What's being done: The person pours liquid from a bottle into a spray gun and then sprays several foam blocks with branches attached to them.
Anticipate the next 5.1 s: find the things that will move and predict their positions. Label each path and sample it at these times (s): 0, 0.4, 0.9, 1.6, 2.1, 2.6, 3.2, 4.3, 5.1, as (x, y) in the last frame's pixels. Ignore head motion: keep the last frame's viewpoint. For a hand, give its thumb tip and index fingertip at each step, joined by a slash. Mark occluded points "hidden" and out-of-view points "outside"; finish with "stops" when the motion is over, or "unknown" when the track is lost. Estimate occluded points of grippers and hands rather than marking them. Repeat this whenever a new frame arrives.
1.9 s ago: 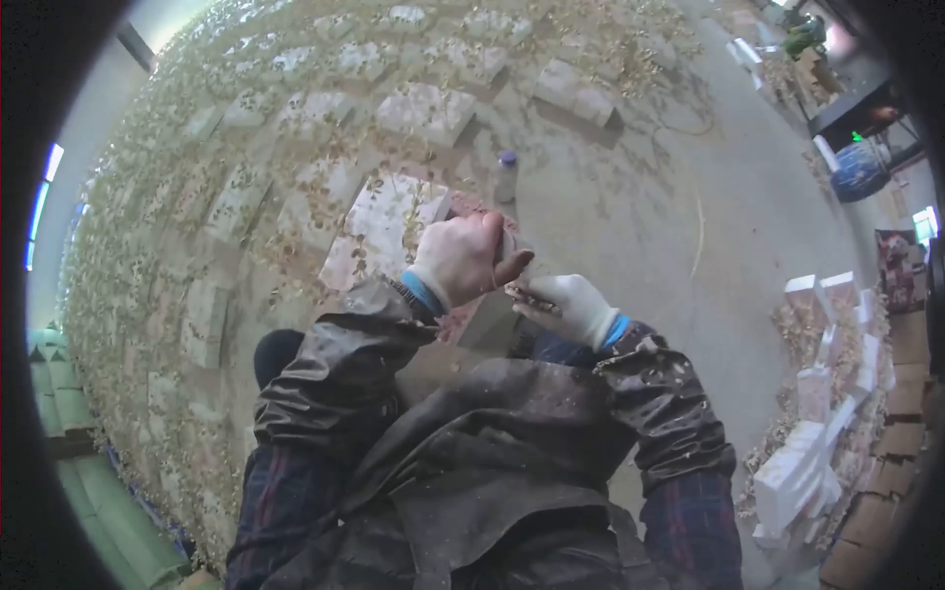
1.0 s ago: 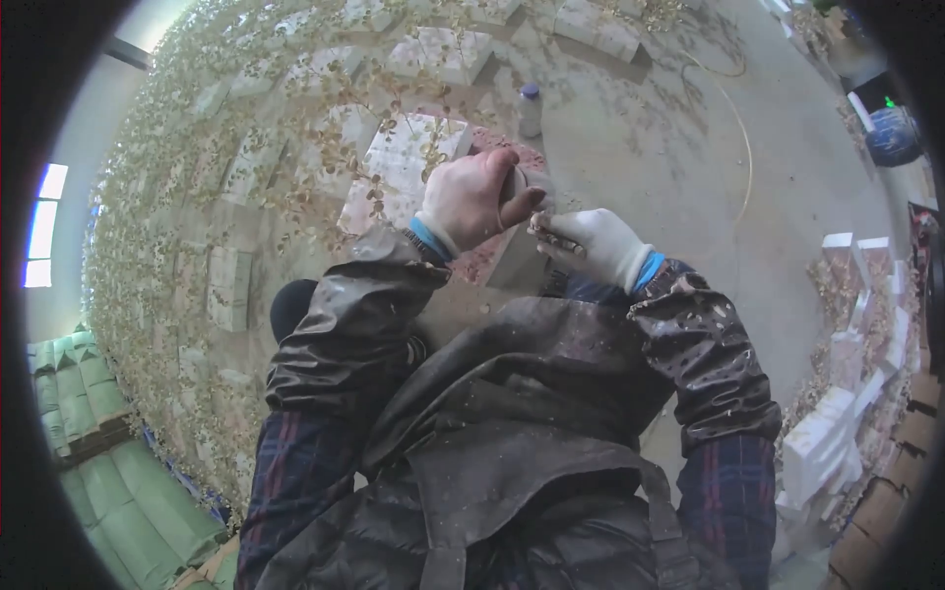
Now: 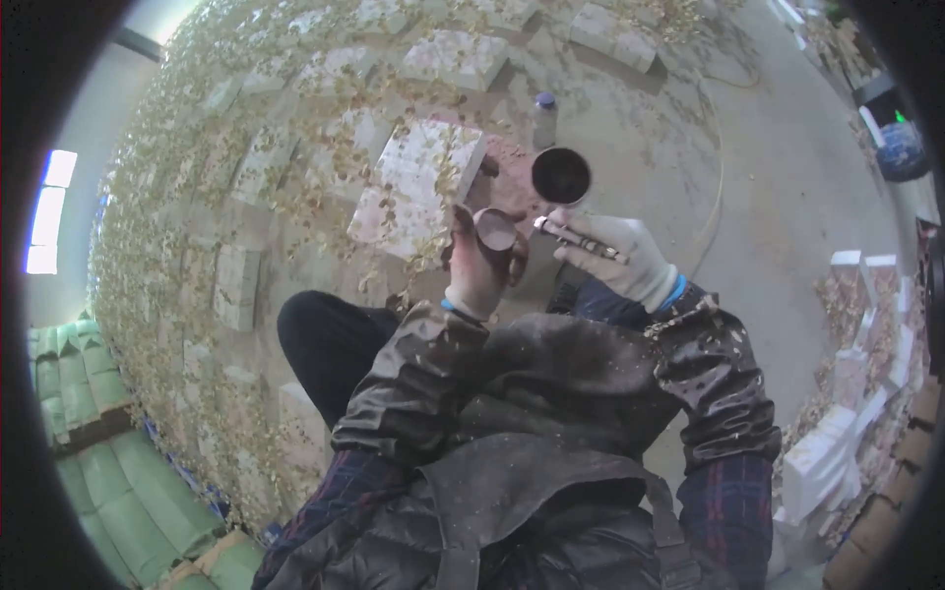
metal spray gun with paint cup: (569, 235) (579, 207) (523, 208) stops
plastic paint bottle: (543, 122) (543, 122) (543, 122) (543, 122) (543, 119) (598, 98) (587, 179) (519, 256) (520, 250)
blue bottle cap: (545, 100) (545, 100) (545, 100) (545, 100) (542, 98) (611, 72) (614, 157) hidden (553, 160)
left hand: (451, 203)/(525, 216) (513, 252)/(484, 231) (500, 261)/(471, 233) (503, 228)/(484, 246) (499, 253)/(477, 228) (515, 244)/(498, 200) (546, 271)/(523, 222) (534, 292)/(508, 230) (523, 270)/(489, 224)
right hand: (563, 255)/(555, 216) (571, 218)/(567, 202) (531, 215)/(522, 205) (551, 175)/(536, 175) (535, 102)/(550, 104) (600, 73)/(617, 79) (597, 165)/(616, 168) (526, 257)/(510, 238) (547, 169)/(557, 160)

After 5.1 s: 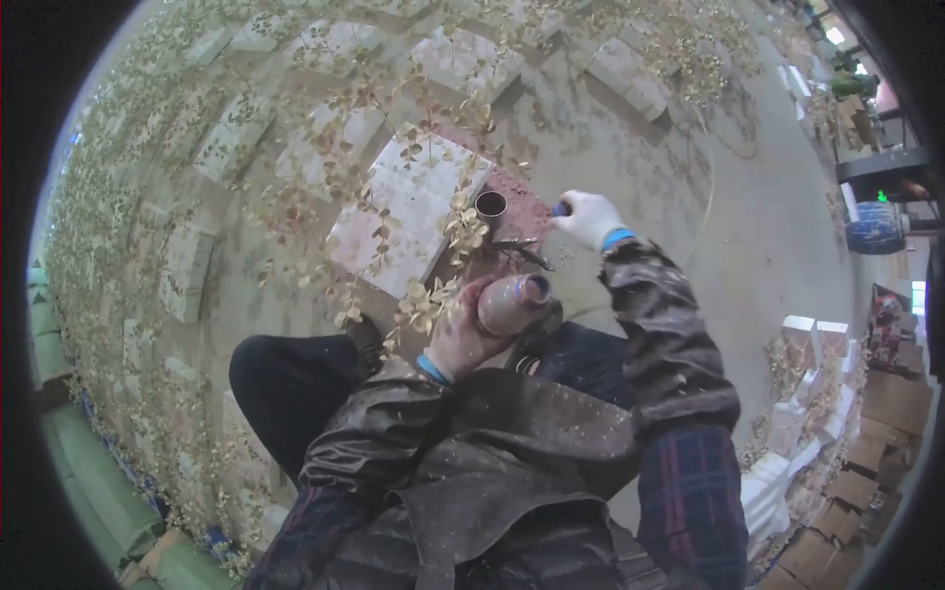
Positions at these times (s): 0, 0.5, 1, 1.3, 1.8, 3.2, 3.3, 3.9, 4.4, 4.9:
metal spray gun with paint cup: (511, 245) (511, 245) (511, 246) (598, 232) (619, 296) (589, 315) stops
plastic paint bottle: (511, 304) (512, 299) (520, 310) (558, 294) (472, 168) (467, 188) (471, 192) (474, 187) (476, 188) (489, 195)
blue bottle cap: (560, 209) (531, 221) stops
left hand: (520, 335)/(490, 279) (526, 328)/(506, 274) (529, 344)/(504, 282) (579, 351)/(545, 263) (410, 155)/(482, 159) (438, 199)/(504, 128) (443, 196)/(511, 132) (445, 189)/(514, 130) (453, 178)/(517, 130) (466, 170)/(542, 145)
right hand: (552, 219)/(562, 209) (558, 259)/(561, 250) (518, 257)/(522, 250) (600, 248)/(597, 236) (631, 309)/(624, 313) (607, 319)/(597, 316) (609, 322)/(599, 321) (611, 325)/(602, 323) (609, 322)/(597, 318) (607, 325)/(595, 319)

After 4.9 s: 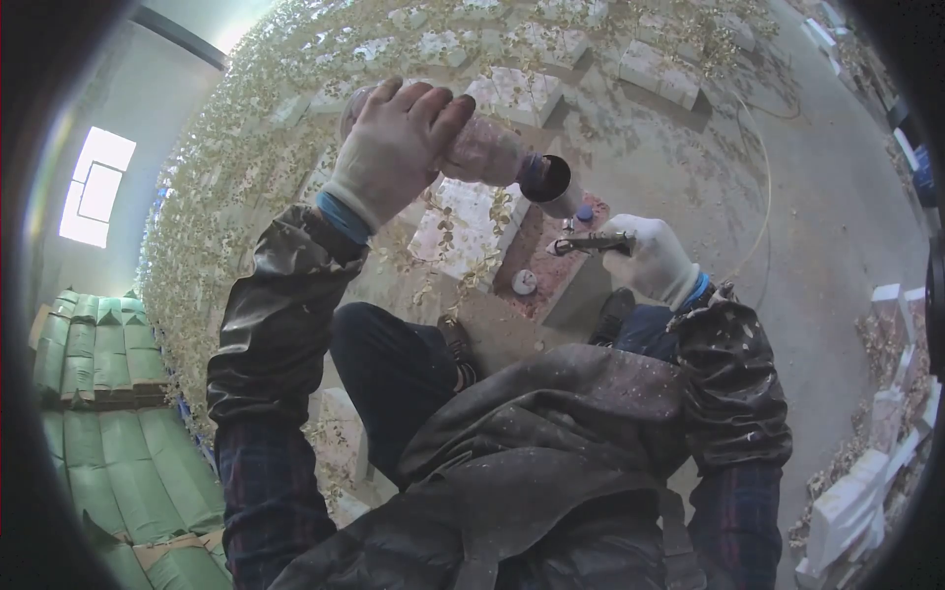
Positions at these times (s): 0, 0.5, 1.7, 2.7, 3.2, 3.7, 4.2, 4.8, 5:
metal spray gun with paint cup: (588, 243) (590, 245) (596, 234) (641, 172) (624, 173) (627, 180) (624, 193) (616, 202) (625, 208)
round white paint cup lid: (524, 282) (524, 282) (524, 282) hidden hidden (519, 281) (544, 240) (612, 125) (623, 137)
plastic paint bottle: (467, 147) (475, 144) (476, 153) (552, 207) (542, 224) stops
left hand: (444, 133)/(470, 101) (444, 119)/(477, 97) (455, 163)/(457, 110) (531, 212)/(559, 213) (545, 236)/(530, 227) (519, 291)/(515, 274) (576, 173)/(566, 131) (610, 160)/(623, 95) (630, 176)/(632, 94)
right hand: (614, 250)/(599, 245) (613, 254)/(603, 248) (617, 240)/(603, 236) (653, 188)/(646, 180) (640, 186)/(630, 177) (647, 191)/(638, 183) (648, 204)/(637, 204) (639, 212)/(630, 203) (637, 210)/(630, 207)

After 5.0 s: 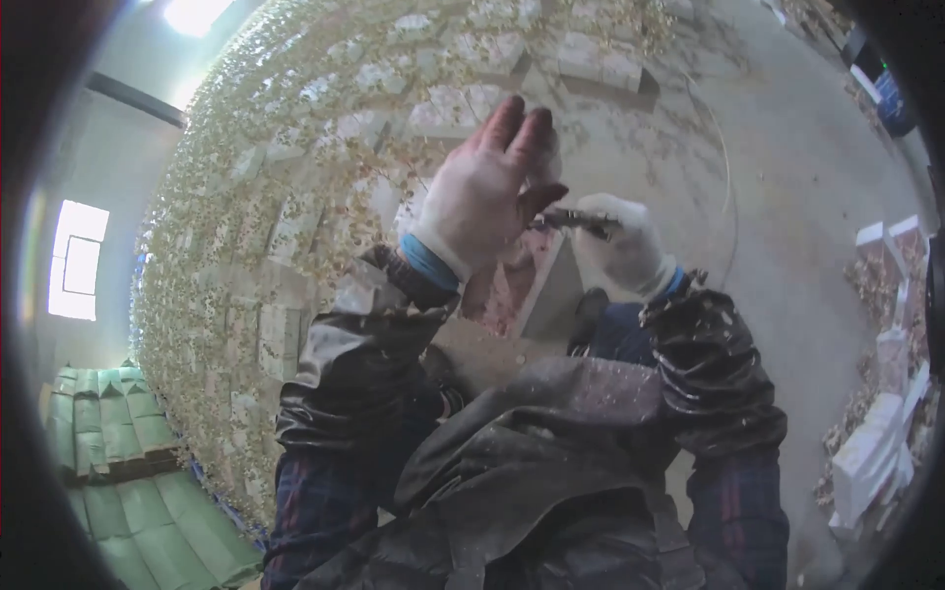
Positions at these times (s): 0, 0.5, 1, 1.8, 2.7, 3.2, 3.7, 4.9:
metal spray gun with paint cup: (567, 220) (545, 205) (489, 263) (470, 306) (471, 287) (469, 282) (466, 272) (467, 285)
round white paint cup lid: (543, 152) (525, 123) (486, 195) (517, 320) (531, 271) (512, 275) (500, 259) (435, 243)
plastic paint bottle: (499, 240) (499, 240) (499, 240) (499, 240) (502, 248) hidden hidden (675, 500)
blue bottle cap: (538, 221) (538, 221) (538, 221) (533, 223) (489, 226) (487, 228) (488, 224) (696, 505)
left hand: (560, 189)/(545, 103) (519, 177)/(426, 104) (506, 263)/(520, 239) (501, 308)/(497, 296) (488, 279)/(481, 256) (490, 281)/(492, 262) (477, 275)/(496, 268) (464, 277)/(467, 255)
right hand: (581, 219)/(571, 218) (572, 219)/(562, 207) (511, 276)/(507, 256) (538, 234)/(537, 219) (500, 234)/(483, 222) (471, 238)/(504, 223) (489, 234)/(495, 223) (685, 502)/(697, 505)

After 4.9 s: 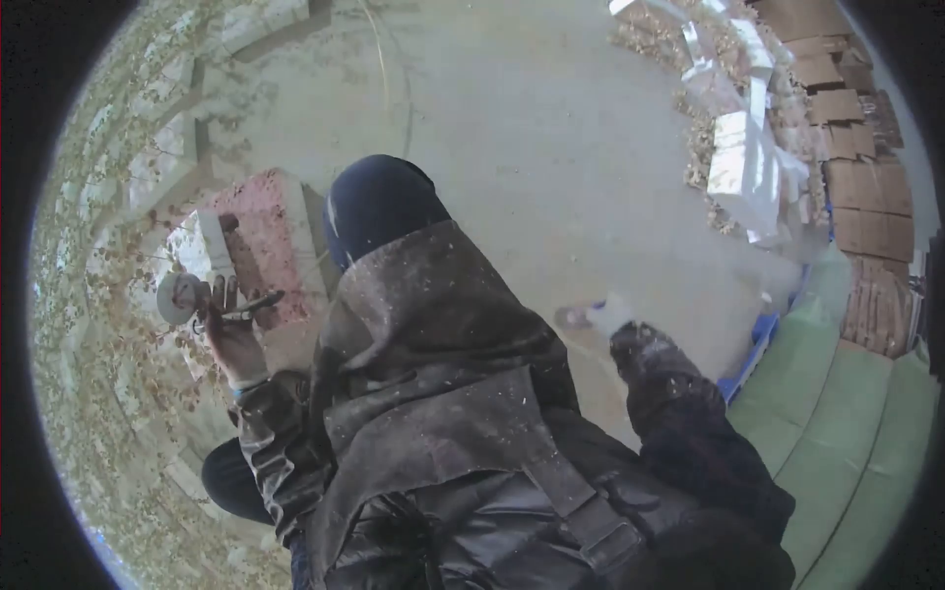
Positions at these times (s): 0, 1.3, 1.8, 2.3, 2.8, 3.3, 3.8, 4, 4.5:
metal spray gun with paint cup: (219, 307) (185, 285) (159, 292) (162, 204) (143, 328) (135, 395) (123, 395) (122, 368) (176, 351)
round white paint cup lid: (176, 298) (182, 223) (123, 237) (127, 115) (81, 265) (76, 370) (59, 365) (50, 332) (100, 310)
white foam block with leafy branches: (195, 265) (195, 265) (195, 265) (195, 265) (197, 308) (173, 341) (172, 330) (138, 444) (159, 375)
left hand: (207, 305)/(203, 282) (200, 266)/(210, 258) (149, 285)/(167, 251) (302, 360)/(308, 351) (255, 335)/(255, 357) (225, 357)/(243, 358) (253, 366)/(240, 344) (261, 373)/(266, 381) (176, 387)/(179, 383)
right hand: (586, 313)/(600, 308) (459, 163)/(461, 138) (191, 300)/(159, 285) (186, 214)/(157, 195) (162, 330)/(130, 331) (155, 404)/(129, 401) (139, 402)/(116, 392) (138, 370)/(111, 371) (197, 362)/(155, 362)

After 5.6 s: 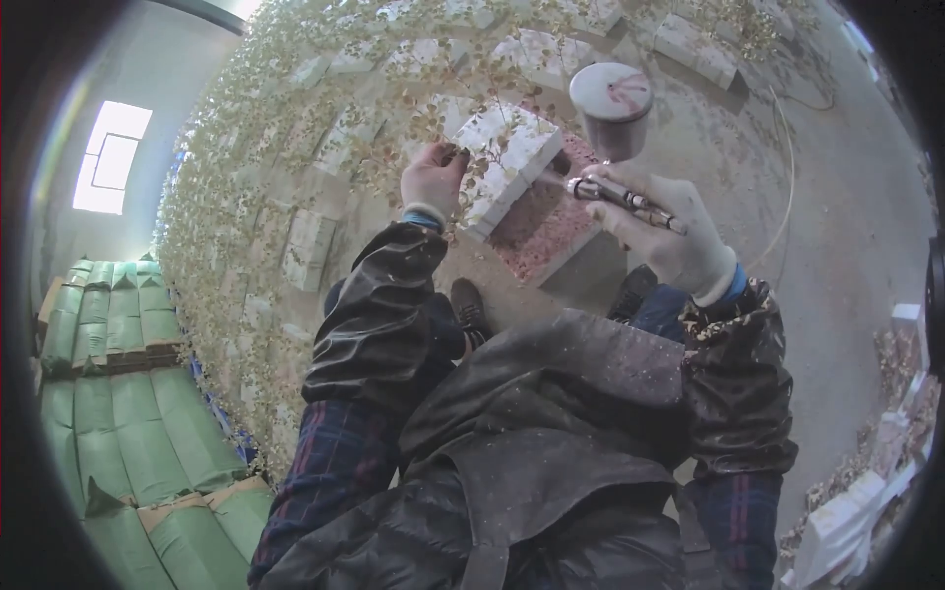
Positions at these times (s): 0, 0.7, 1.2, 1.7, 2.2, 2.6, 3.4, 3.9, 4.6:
metal spray gun with paint cup: (608, 192) (618, 134) (492, 92) (428, 69) (409, 67) (423, 58) (394, 96) (430, 174) (517, 149)
round white paint cup lid: (610, 91) (639, 42) outside (400, 0) (377, 13) outside (364, 14) (386, 93) (523, 50)
white foam block with leafy branches: (503, 162) (451, 155) (433, 167) (455, 159) (445, 161) (442, 161) (435, 171) (435, 171) (466, 161)
left hand: (466, 155)/(453, 149) (477, 182)/(478, 189) (475, 238)/(467, 214) (438, 144)/(420, 135) (478, 173)/(469, 151) (476, 173)/(465, 155) (378, 234)/(384, 233) (469, 277)/(465, 277) (474, 225)/(483, 236)
right hand: (597, 209)/(586, 169) (595, 139)/(595, 116) (475, 101)/(472, 82) (411, 81)/(411, 72) (396, 81)/(401, 89) (410, 74)/(412, 77) (386, 111)/(383, 94) (425, 197)/(414, 170) (525, 171)/(507, 136)

